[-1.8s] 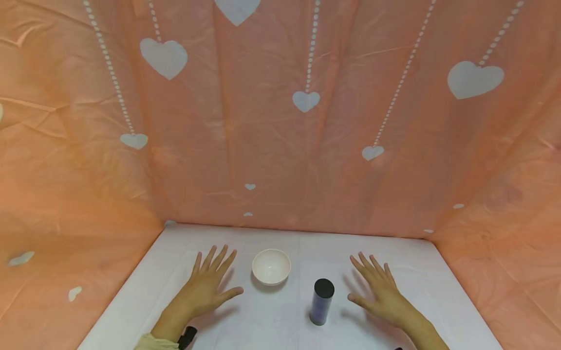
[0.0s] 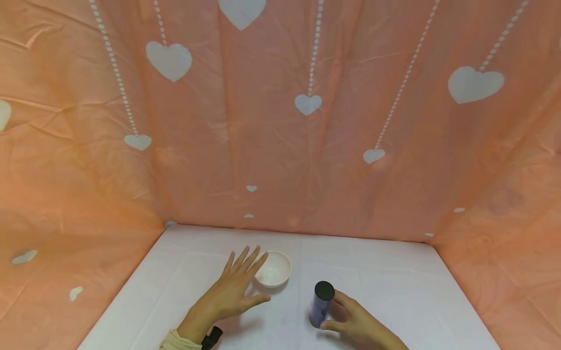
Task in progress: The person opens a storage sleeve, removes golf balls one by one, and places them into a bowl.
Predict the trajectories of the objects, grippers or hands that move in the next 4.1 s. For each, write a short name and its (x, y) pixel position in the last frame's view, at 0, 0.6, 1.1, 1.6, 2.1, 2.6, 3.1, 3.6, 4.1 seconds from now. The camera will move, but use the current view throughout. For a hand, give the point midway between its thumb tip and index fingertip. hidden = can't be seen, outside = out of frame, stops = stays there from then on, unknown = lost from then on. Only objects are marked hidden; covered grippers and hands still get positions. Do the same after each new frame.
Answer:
clear plastic storage tube: (321, 308) (321, 308) (319, 301) (317, 292) (313, 288) (311, 286) stops
black tube cap: (324, 291) (324, 291) (315, 280) (302, 279) (294, 277) (290, 275) (287, 272) (284, 274) (284, 278)
blue golf ball: (323, 301) (322, 302) (317, 291) (309, 286) (302, 283) (298, 279) (295, 277) (293, 278) (293, 282)
blue golf ball: (320, 311) (320, 310) (320, 303) (319, 294) (314, 289) (312, 286) (309, 283) (308, 284) (307, 288)
blue golf ball: (318, 319) (318, 318) (323, 316) (329, 301) (326, 295) (325, 292) stops
left hand: (265, 275) (269, 273) (272, 271) (279, 267) (288, 273) (287, 276) (284, 272) (283, 274) (282, 278)
right hand: (316, 310) (314, 311) (311, 301) (309, 296) (305, 291) (302, 289) (303, 285) (304, 287) (303, 291)

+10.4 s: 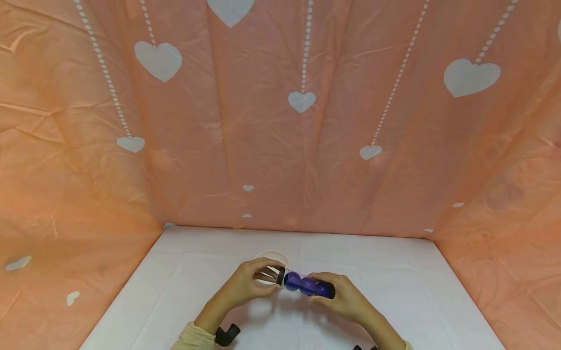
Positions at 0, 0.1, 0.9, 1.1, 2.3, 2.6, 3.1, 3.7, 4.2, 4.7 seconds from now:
black tube cap: (280, 276) (280, 275) (262, 273) (256, 273) (240, 286) (237, 288) (234, 290) stops
left hand: (279, 277) (277, 275) (259, 274) (254, 274) (238, 288) (236, 290) (231, 293) (233, 278) (252, 276) (273, 276)

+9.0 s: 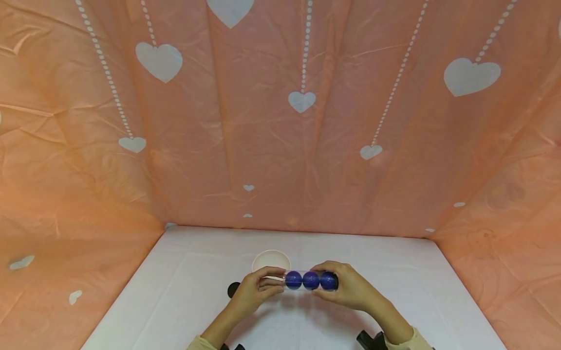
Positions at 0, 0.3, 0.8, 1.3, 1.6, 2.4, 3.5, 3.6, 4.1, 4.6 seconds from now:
blue golf ball: (294, 280) (294, 280) (287, 279) (286, 279) (283, 279) (277, 273) (274, 267) (273, 268) (274, 269) (266, 268)
blue golf ball: (311, 280) (311, 280) (304, 279) stops
left hand: (282, 280) (282, 280) (282, 280) (281, 280) (280, 280) (273, 275) (272, 269) stops

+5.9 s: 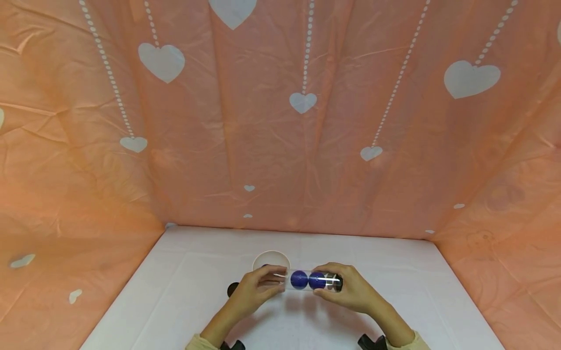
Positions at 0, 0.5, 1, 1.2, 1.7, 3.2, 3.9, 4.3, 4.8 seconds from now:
blue golf ball: (299, 280) (299, 279) (298, 279) (292, 279) (285, 279) (276, 270) (277, 273) (277, 275) (279, 270)
blue golf ball: (316, 281) (317, 280) (316, 280) (310, 280) stops
left hand: (283, 279) (283, 278) (284, 278) (283, 278) (282, 280) (273, 271) stops

